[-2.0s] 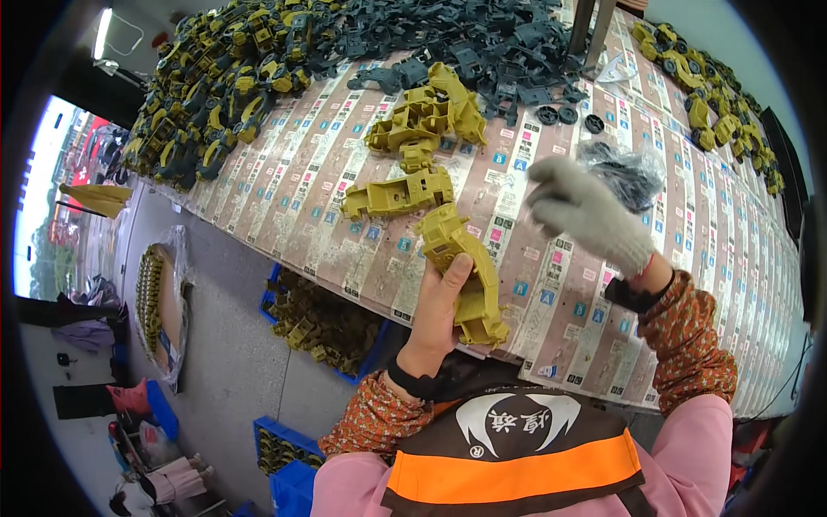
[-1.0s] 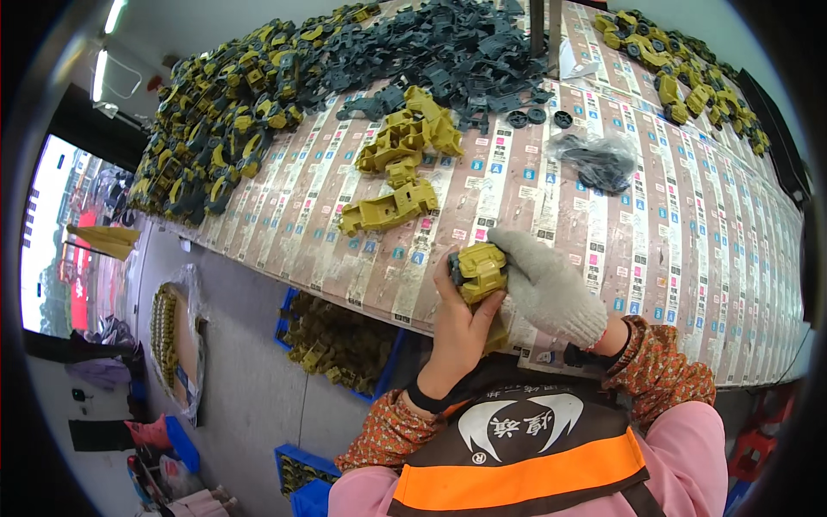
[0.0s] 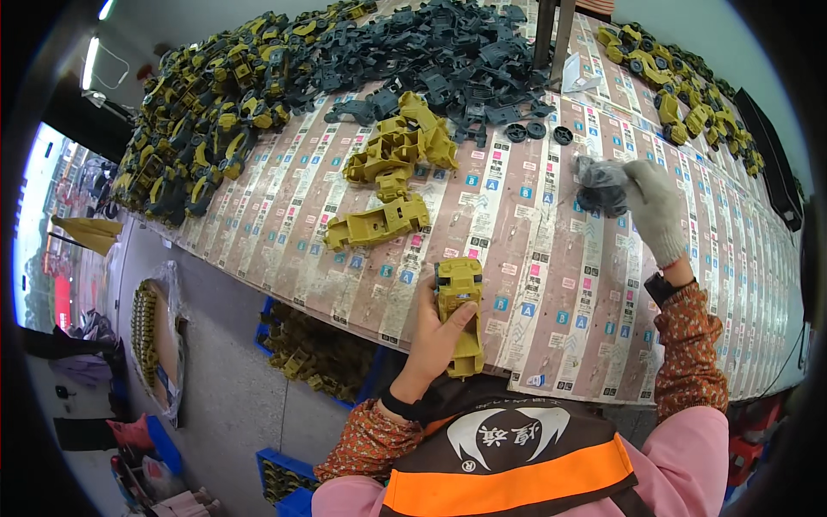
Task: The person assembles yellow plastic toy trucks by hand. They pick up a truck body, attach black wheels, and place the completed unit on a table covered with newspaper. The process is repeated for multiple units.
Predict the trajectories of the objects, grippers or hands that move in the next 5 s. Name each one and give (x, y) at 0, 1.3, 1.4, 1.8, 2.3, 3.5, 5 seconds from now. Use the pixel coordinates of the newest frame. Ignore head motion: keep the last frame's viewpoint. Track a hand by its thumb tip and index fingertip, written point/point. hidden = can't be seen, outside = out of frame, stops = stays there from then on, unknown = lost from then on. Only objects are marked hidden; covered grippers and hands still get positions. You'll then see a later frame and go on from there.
yellow toy truck body: (460, 314) (460, 313) (457, 314) (453, 313) (455, 330) (551, 266) hidden
clear plastic bag of wheels: (602, 186) (604, 141) stops
black toy wheel: (478, 278) (476, 276) (473, 278) (464, 273) (450, 270) hidden hidden
black toy wheel: hidden (586, 200) (586, 200) (585, 198) (508, 317) hidden hidden
left hand: (474, 302)/(451, 275) (470, 301)/(449, 273) (469, 302)/(448, 274) (454, 297)/(445, 277) (424, 305)/(467, 303) (550, 310)/(514, 246) (397, 236)/(380, 202)
right hand: (630, 181)/(629, 172) (632, 119)/(633, 111) (629, 131)/(630, 118) (588, 206)/(585, 187) (522, 331)/(507, 299) (551, 324)/(569, 271) (526, 181)/(523, 176)

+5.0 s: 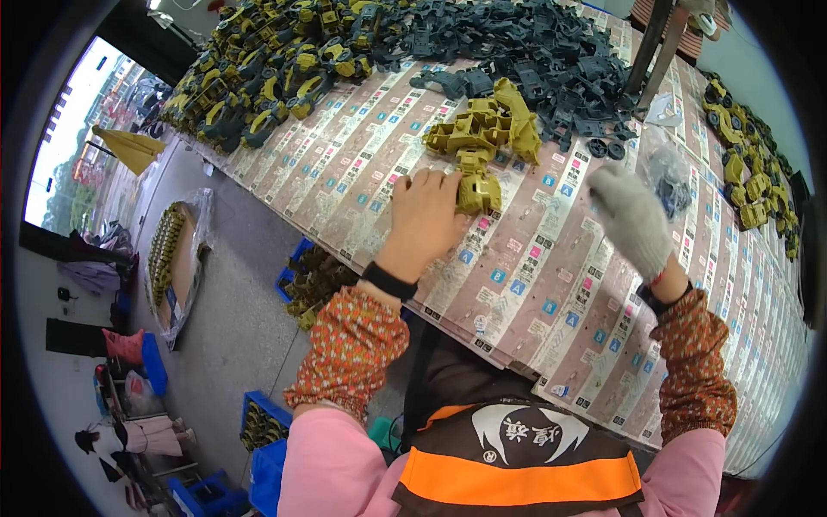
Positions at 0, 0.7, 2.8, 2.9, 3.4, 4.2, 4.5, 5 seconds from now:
yellow toy truck body: (463, 194) (491, 300) (513, 281) (512, 282) (516, 266) (521, 263) (521, 265) (480, 304)
left hand: (465, 214)/(457, 177) (486, 268)/(502, 257) (526, 279)/(510, 246) (527, 278)/(512, 246) (521, 252)/(503, 226) (520, 246)/(505, 223) (522, 254)/(509, 226) (475, 285)/(492, 276)
right hand: (602, 197)/(600, 191) (557, 271)/(551, 248) unknown

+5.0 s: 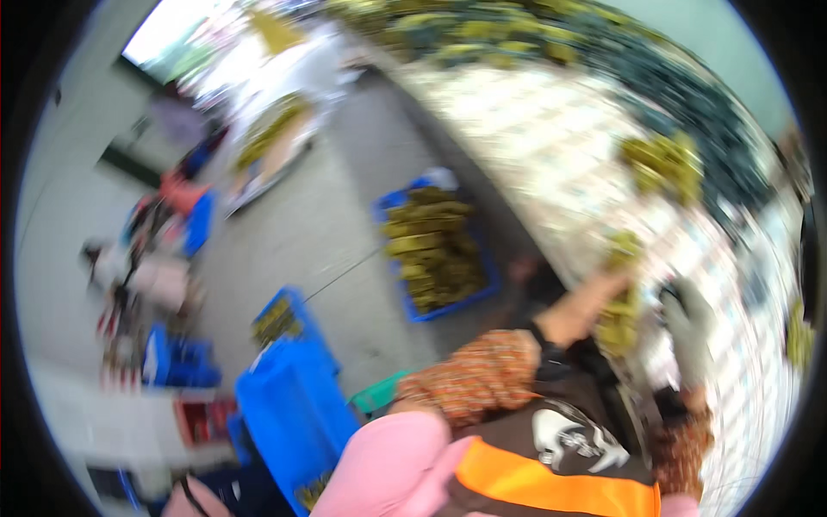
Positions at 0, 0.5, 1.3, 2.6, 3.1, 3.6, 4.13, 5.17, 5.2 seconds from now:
yellow toy truck body: (620, 295) (630, 304) (645, 315) hidden hidden hidden hidden hidden hidden
yellow toy truck body: hidden hidden hidden (635, 271) (639, 281) (653, 302) (668, 310) (650, 299) (650, 299)
black toy wheel: hidden (654, 259) (679, 280) hidden hidden hidden hidden hidden hidden
black toy wheel: hidden (757, 259) (757, 259) (745, 251) (713, 255) (712, 280) hidden (690, 276) (690, 275)
left hand: (629, 275)/(637, 277) (645, 286)/(642, 280) (660, 330)/(658, 285) (642, 267)/(642, 260) (648, 268)/(651, 264) (662, 304)/(657, 273) (652, 322)/(658, 267) (654, 302)/(656, 281) (654, 303)/(656, 282)
right hand: (672, 299)/(668, 291) (655, 344)/(657, 329) (642, 370)/(647, 347) (739, 258)/(744, 258) (710, 265)/(705, 255) (696, 296)/(692, 274) (687, 325)/(692, 298) (754, 239)/(754, 236) (752, 239)/(752, 236)

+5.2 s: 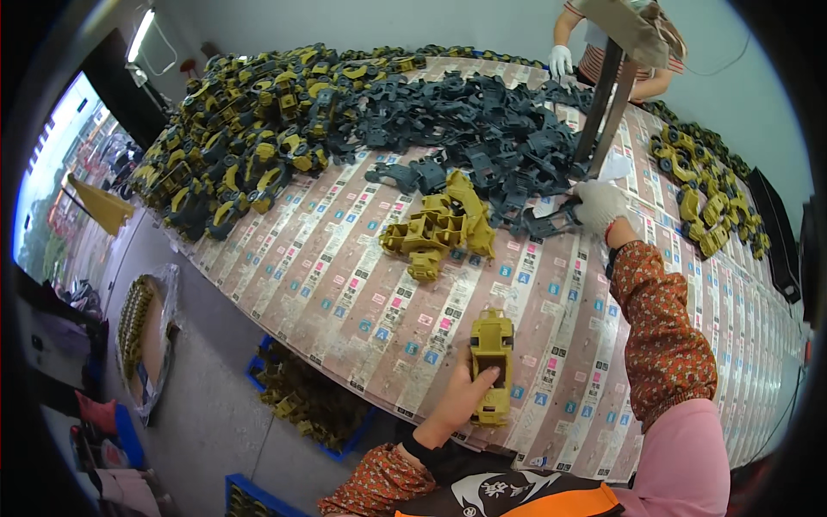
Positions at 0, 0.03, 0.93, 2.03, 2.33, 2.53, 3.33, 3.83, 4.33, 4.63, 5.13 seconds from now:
yellow toy truck body: (491, 366) (491, 365) (465, 371) (466, 392) (468, 393) (473, 395) (479, 394) (551, 367) (713, 281) (717, 279) (727, 274)
bunch of yellow truck bodies: (439, 226) (439, 226) (439, 226) (439, 226) (439, 226) (439, 226) (439, 226) (439, 226) (439, 226) (452, 221) (433, 282)
black toy wheel: (508, 341) (508, 340) (474, 319) (467, 325) (469, 324) (471, 328) (477, 335) hidden hidden hidden hidden
black toy wheel: hidden hidden (595, 198) (507, 397) (509, 395) (508, 388) hidden hidden hidden hidden hidden
left hand: (496, 368)/(489, 343) (496, 369)/(489, 343) (460, 347)/(476, 339) (464, 355)/(461, 338) (466, 354)/(462, 336) (466, 355)/(459, 337) (477, 366)/(455, 341) (559, 374)/(526, 320) (456, 265)/(470, 208) (445, 255)/(451, 212) (429, 326)/(451, 294)
right hand: (584, 199)/(583, 195) (582, 201)/(582, 196) (584, 215)/(592, 195) (515, 408)/(509, 385) (520, 397)/(511, 381) (522, 392)/(514, 376) (522, 415)/(512, 393) (540, 397)/(556, 356) (718, 253)/(708, 265) (677, 242)/(673, 233) (468, 261)/(465, 241)

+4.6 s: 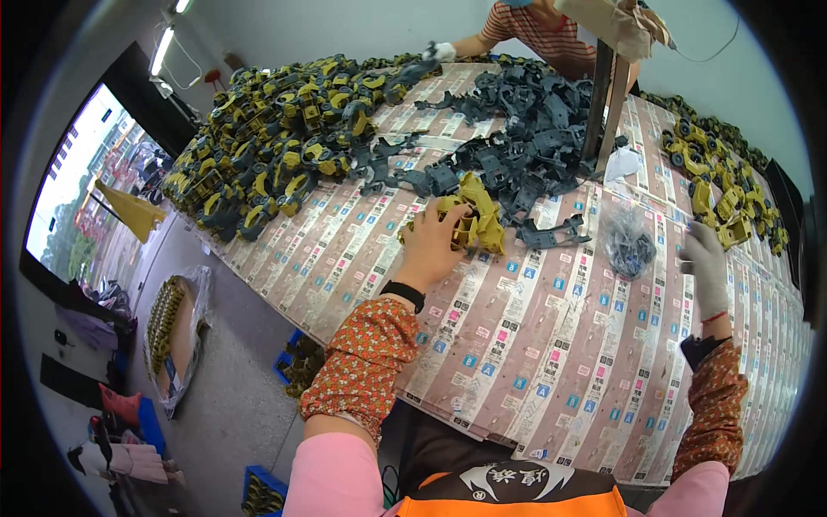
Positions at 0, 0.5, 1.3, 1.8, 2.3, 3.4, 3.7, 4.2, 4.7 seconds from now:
bunch of yellow truck bodies: (463, 220) (442, 275) (432, 298) (426, 298) (421, 300) (419, 302) (415, 302) (419, 299) (387, 273)
dark gray plastic chassis: hidden (421, 247) (421, 247) (421, 247) (421, 247) (421, 247) (415, 201) hidden hidden
dark gray plastic chassis: hidden (386, 205) (386, 205) (386, 205) (450, 143) hidden hidden hidden hidden
left hand: (458, 253)/(462, 212) (441, 318)/(460, 288) (418, 345)/(436, 322) (420, 348)/(439, 318) (432, 340)/(445, 315) (423, 336)/(434, 310) (419, 339)/(429, 315) (425, 334)/(436, 298) (400, 306)/(392, 257)
right hand: (686, 237)/(683, 229) (475, 257)/(473, 239) (505, 173)/(489, 155) (420, 189)/(401, 178) (465, 162)/(460, 151) (434, 226)/(427, 198) (421, 170)/(417, 165) (496, 233)/(489, 203) (420, 281)/(410, 258)

